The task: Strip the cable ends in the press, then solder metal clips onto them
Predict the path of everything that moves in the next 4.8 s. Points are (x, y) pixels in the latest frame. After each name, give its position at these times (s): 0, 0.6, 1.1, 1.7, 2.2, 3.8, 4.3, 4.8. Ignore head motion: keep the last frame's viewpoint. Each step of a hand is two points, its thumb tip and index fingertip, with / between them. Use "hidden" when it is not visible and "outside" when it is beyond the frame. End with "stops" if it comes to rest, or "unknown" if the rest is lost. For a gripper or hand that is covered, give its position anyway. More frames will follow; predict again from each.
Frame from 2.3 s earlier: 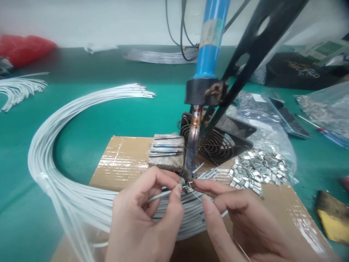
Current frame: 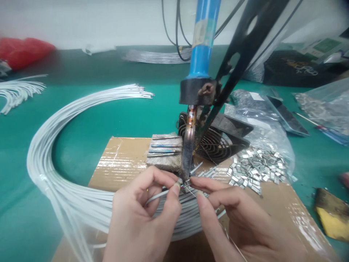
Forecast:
white cable: (156, 196) (155, 195) (155, 195) (156, 196) (155, 195) outside stops
small metal clip: (185, 187) (184, 187) (184, 186) (184, 187) (184, 186) outside stops
thin solder wire: (225, 231) (225, 231) (225, 232) (225, 232) (226, 232) (313, 233) (294, 228) (297, 242)
right hand: (197, 197)/(201, 212) (195, 197)/(199, 210) (196, 198)/(200, 213) (197, 198)/(201, 213) (199, 198)/(200, 214) (338, 217)/(290, 215) (295, 205)/(267, 205) (246, 191)/(244, 190)

